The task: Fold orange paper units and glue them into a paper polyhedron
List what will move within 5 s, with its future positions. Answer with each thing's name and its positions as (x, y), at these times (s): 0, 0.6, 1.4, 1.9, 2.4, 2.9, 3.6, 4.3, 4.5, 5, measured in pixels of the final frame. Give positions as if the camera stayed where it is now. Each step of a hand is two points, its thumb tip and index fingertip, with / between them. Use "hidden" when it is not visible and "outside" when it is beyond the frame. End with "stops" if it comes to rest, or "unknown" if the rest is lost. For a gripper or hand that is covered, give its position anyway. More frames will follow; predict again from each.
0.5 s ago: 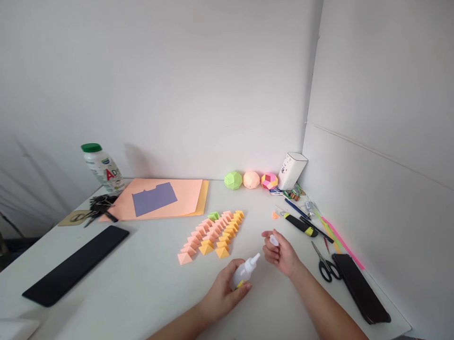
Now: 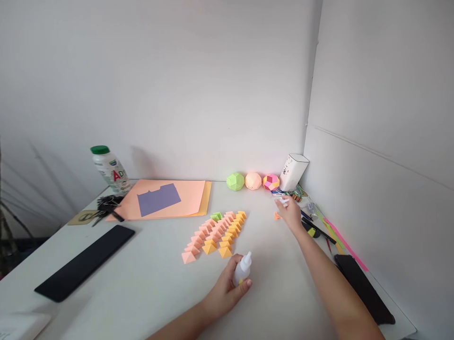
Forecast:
small glue bottle with yellow label: (243, 270) (242, 269) (239, 266) (240, 268) (241, 270) (241, 274) (239, 279) (236, 285) (235, 286) (235, 280)
folded peach-orange paper unit: (277, 216) (277, 216) (251, 243) (249, 246) stops
left hand: (249, 278)/(247, 269) (249, 278)/(249, 268) (248, 272)/(247, 269) (248, 272)/(252, 270) (248, 275)/(249, 272) (249, 273)/(245, 272) (245, 267)/(242, 274) (242, 264)/(247, 275) (240, 264)/(243, 274) (239, 258)/(244, 273)
right hand: (276, 201)/(280, 200) (282, 211)/(281, 208) (255, 239)/(252, 245) (249, 254)/(251, 262) (249, 254)/(255, 262) (251, 247)/(259, 259) (251, 249)/(259, 261) stops

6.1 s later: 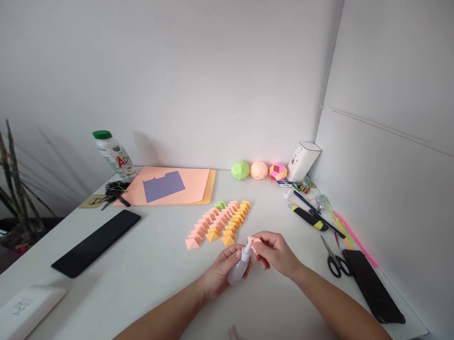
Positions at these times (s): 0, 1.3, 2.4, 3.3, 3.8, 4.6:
folded peach-orange paper unit: (254, 241) (254, 243) (259, 247) (259, 247) (265, 238) (256, 241)
left hand: (242, 249)/(248, 258) (247, 262)/(242, 258) (246, 266)/(244, 261) (247, 259)/(246, 260) (247, 258)/(246, 264) (243, 249)/(245, 260)
right hand: (253, 244)/(252, 250) (252, 248)/(263, 256) (258, 250)/(264, 256) (258, 251)/(262, 257) (263, 240)/(269, 247) (253, 243)/(264, 251)

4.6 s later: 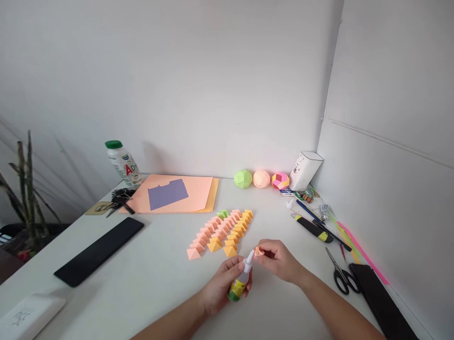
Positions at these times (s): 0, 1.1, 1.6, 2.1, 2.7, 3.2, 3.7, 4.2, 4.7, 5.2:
small glue bottle with yellow label: (241, 280) (240, 284) (243, 267) (246, 270) (240, 278) (242, 278) (242, 285) (234, 286) (236, 279) (234, 276)
folded peach-orange paper unit: (258, 252) (254, 254) (255, 252) (257, 258) (252, 251) (257, 253) (258, 243) (263, 233) (250, 267) (246, 267)
left hand: (244, 261)/(246, 272) (245, 261)/(248, 276) (249, 269)/(253, 267) (249, 275)/(254, 265) (244, 258)/(251, 271) (252, 271)/(248, 272) (248, 264)/(254, 274) (245, 270)/(244, 277) (252, 271)/(248, 274) (249, 265)/(244, 274)
right hand: (255, 254)/(267, 263) (254, 256)/(252, 264) (254, 251)/(258, 264) (255, 252)/(259, 263) (252, 250)/(254, 265) (254, 255)/(258, 270) (258, 243)/(258, 251) (264, 234)/(261, 235) (251, 266)/(255, 266) (250, 269)/(254, 268)

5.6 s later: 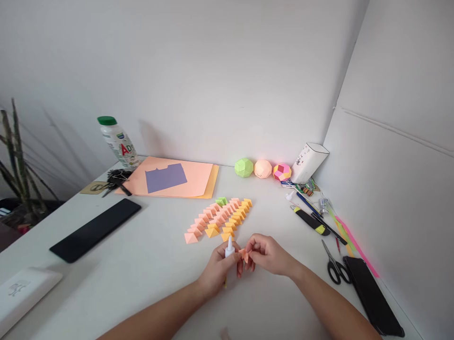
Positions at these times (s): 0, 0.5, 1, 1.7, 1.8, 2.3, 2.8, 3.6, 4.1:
small glue bottle with yellow label: (230, 264) (230, 269) (232, 269) (243, 268) (247, 267) (268, 237) (277, 218) stops
folded peach-orange paper unit: (243, 254) (246, 255) (247, 253) (264, 228) stops
left hand: (244, 252)/(240, 258) (242, 254)/(239, 262) (249, 255)/(244, 263) (248, 257)/(251, 257) (246, 255)/(250, 253) (239, 257)/(260, 265) (255, 266)/(260, 270) stops
right hand: (248, 256)/(249, 254) (247, 258)/(249, 250) (246, 260)/(245, 253) (269, 228)/(266, 217) (272, 224)/(268, 213) (262, 244)/(260, 229) (276, 209)/(274, 217) (272, 212)/(278, 220) (269, 213)/(272, 218)

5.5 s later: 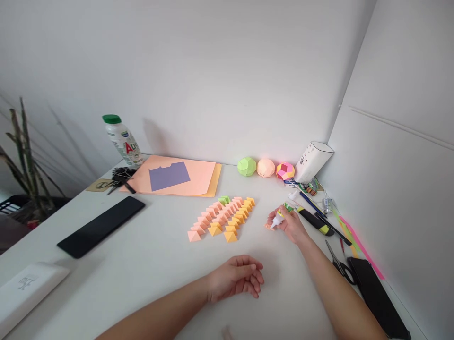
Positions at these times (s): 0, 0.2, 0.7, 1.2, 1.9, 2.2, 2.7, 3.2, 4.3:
right hand: (282, 205)/(276, 214) (283, 203)/(277, 213) (292, 203)/(282, 210) (286, 209)/(278, 215) stops

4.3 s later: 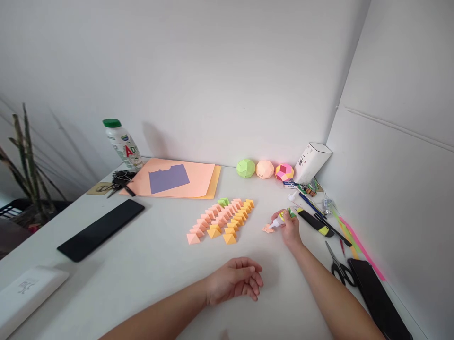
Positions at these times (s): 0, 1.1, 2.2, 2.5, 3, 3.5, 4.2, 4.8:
right hand: (285, 211)/(277, 217) (285, 211)/(277, 218) (272, 218)/(273, 222) stops

